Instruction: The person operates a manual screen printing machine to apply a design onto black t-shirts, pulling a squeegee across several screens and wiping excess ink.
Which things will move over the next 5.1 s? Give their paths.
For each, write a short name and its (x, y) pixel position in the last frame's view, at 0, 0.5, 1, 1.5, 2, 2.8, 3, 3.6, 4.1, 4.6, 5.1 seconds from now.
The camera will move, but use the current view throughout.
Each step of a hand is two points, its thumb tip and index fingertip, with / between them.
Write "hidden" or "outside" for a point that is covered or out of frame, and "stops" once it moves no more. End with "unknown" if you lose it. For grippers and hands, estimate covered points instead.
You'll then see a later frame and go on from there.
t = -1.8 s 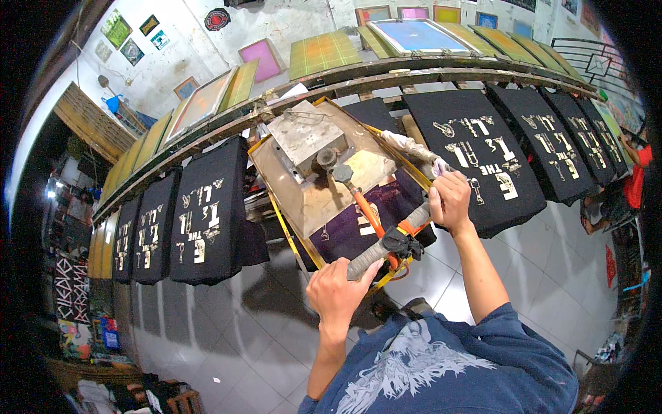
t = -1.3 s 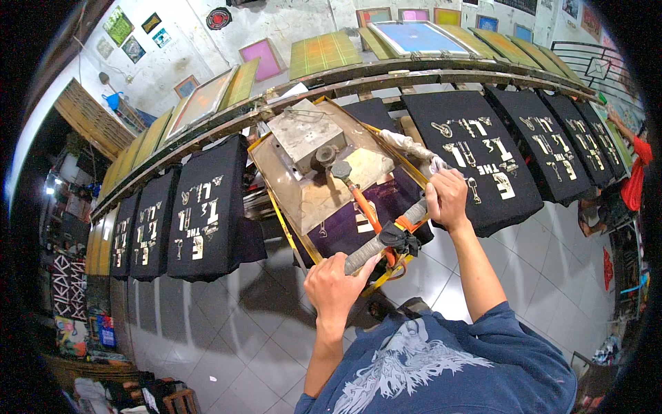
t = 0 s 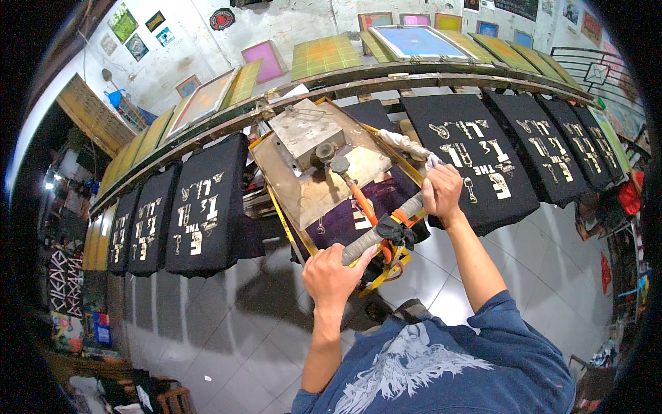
yellow-framed gas flash dryer with metal hood: (331, 176) (340, 193) (359, 248) (335, 247) (289, 238) (277, 238) (278, 236) (274, 227) (265, 212) (266, 209) (270, 208)
left hand: (371, 249)/(341, 260) (369, 245)/(335, 253) (307, 292)/(288, 298) (249, 262)/(247, 262) (215, 229)/(215, 225) (219, 186)/(222, 181) (223, 195)/(226, 190) (225, 206)/(231, 199) (235, 176)/(239, 175) (229, 178)/(233, 180) (230, 178)/(234, 180)
right hand: (424, 180)/(431, 185) (417, 178)/(422, 181) (397, 308)/(414, 306) (339, 342)/(344, 316) (247, 325)/(250, 304) (241, 312)/(243, 295) (237, 315)/(243, 297) (244, 298)/(255, 319) (239, 266)/(247, 289) stops

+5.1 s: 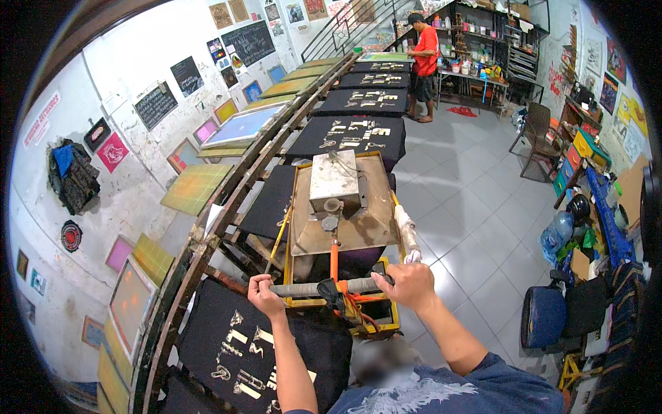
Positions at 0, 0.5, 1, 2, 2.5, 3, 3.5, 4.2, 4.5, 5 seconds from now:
yellow-framed gas flash dryer with metal hood: (336, 228) (337, 231) (336, 239) (341, 234) (341, 235) (343, 235) (346, 232) (347, 233) (345, 234) (346, 241)

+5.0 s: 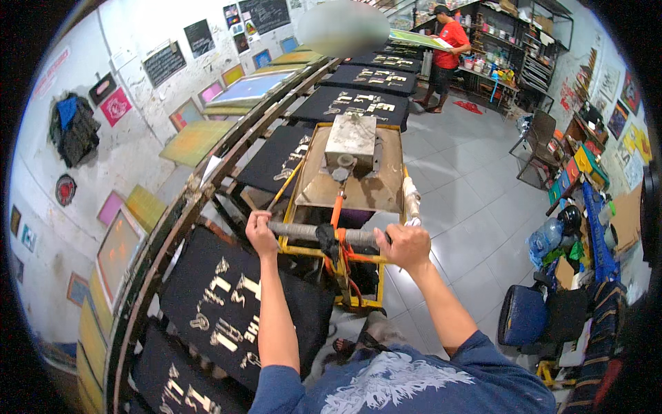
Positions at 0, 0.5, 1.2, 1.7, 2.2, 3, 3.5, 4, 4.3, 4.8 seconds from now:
yellow-framed gas flash dryer with metal hood: (344, 191) (364, 200) (391, 289) (360, 375) (310, 382) (285, 355) (262, 367) (263, 351) (262, 354) (300, 378)
left hand: (262, 215)/(268, 216) (303, 222)/(309, 220) (287, 291)/(297, 291) (300, 413)/(305, 407) outside outside outside outside/(250, 410) outside outside
right hand: (377, 231)/(394, 241) (419, 211)/(429, 216) (419, 337)/(432, 340) (442, 379)/(451, 379) (419, 365)/(431, 365) (357, 356)/(375, 351) (335, 388)/(353, 385) (332, 325)/(347, 323) (334, 320)/(343, 319) (381, 373)/(394, 372)

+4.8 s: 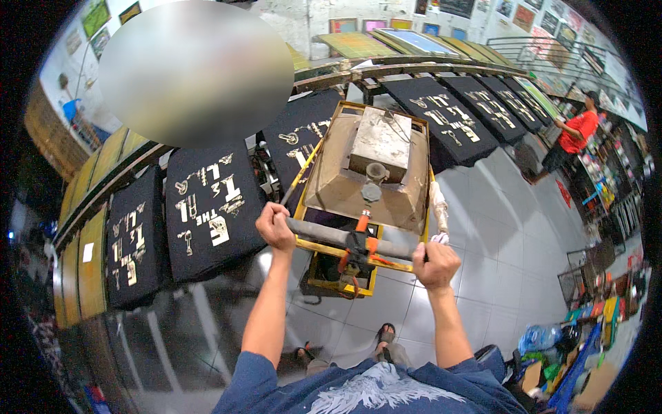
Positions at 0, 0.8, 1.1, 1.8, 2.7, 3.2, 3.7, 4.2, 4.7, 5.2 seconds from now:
yellow-framed gas flash dryer with metal hood: (366, 197) (355, 194) (359, 184) (353, 177) (349, 181) stops
left hand: (279, 211)/(284, 214) (292, 221)/(298, 222) (288, 231)/(294, 234) (284, 236)/(288, 238) (286, 234)/(293, 235) stops
right hand: (420, 244)/(427, 255) (384, 213)/(383, 203) (404, 185)/(404, 183) (373, 199)/(371, 180) (360, 184)/(392, 181) (371, 194)/(376, 174) (359, 182)/(387, 178) (367, 189)/(387, 174) (366, 188)/(389, 176) (373, 191)/(382, 172)

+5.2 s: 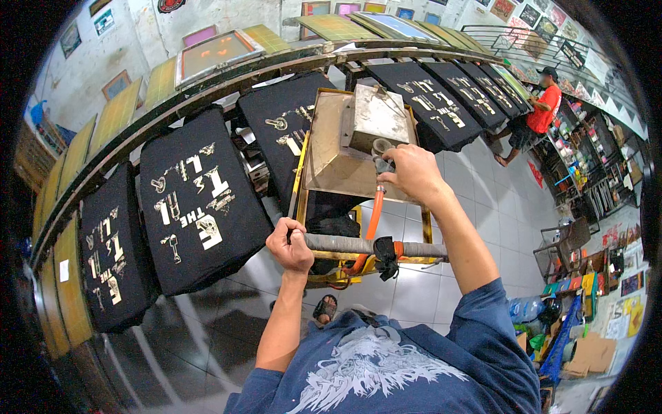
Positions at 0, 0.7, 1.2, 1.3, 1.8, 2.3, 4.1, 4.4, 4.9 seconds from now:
yellow-framed gas flash dryer with metal hood: (363, 172) (366, 175) (358, 171) (351, 170) (322, 160) (328, 134) (338, 153) (323, 144) (308, 143)
left hand: (294, 228)/(300, 230) (297, 230)/(302, 232) (287, 239)/(294, 242) (290, 252)/(296, 254) (265, 234)/(269, 236) (256, 205)/(258, 209) (206, 190)/(210, 195) (243, 212)/(247, 216) (261, 204)/(266, 206)
right hand: (382, 179)/(390, 160) (410, 207)/(425, 192) (408, 242)/(426, 246) (421, 245)/(433, 252) (394, 220)/(407, 233) (386, 195)/(404, 204) (353, 197)/(360, 208) (376, 210)/(380, 218) (387, 200)/(390, 211)

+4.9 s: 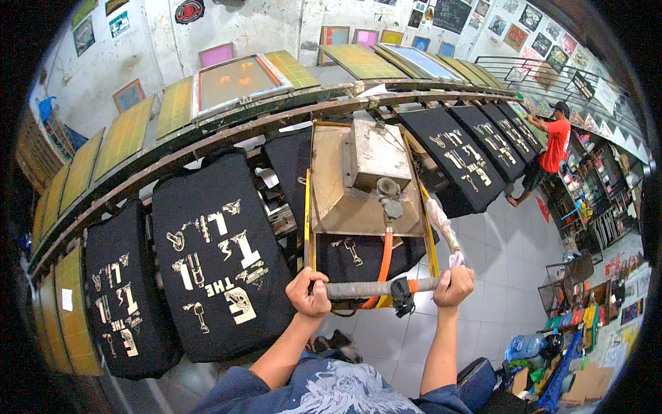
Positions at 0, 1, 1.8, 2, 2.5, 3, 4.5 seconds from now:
yellow-framed gas flash dryer with metal hood: (370, 207) (368, 205) (366, 208) (366, 208) (367, 208) (367, 205) (390, 204)
left hand: (319, 282)/(322, 281) (318, 279)/(321, 278) (317, 280)/(321, 280) (317, 279)/(322, 279) (319, 282)/(322, 281) (316, 279)/(321, 279) (287, 280)/(291, 281)
right hand: (447, 272)/(448, 281) (400, 221)/(392, 213) (399, 218)/(392, 210) (401, 220)/(393, 211) (394, 218)/(396, 202) (392, 215)/(392, 196) (413, 290)/(432, 283)

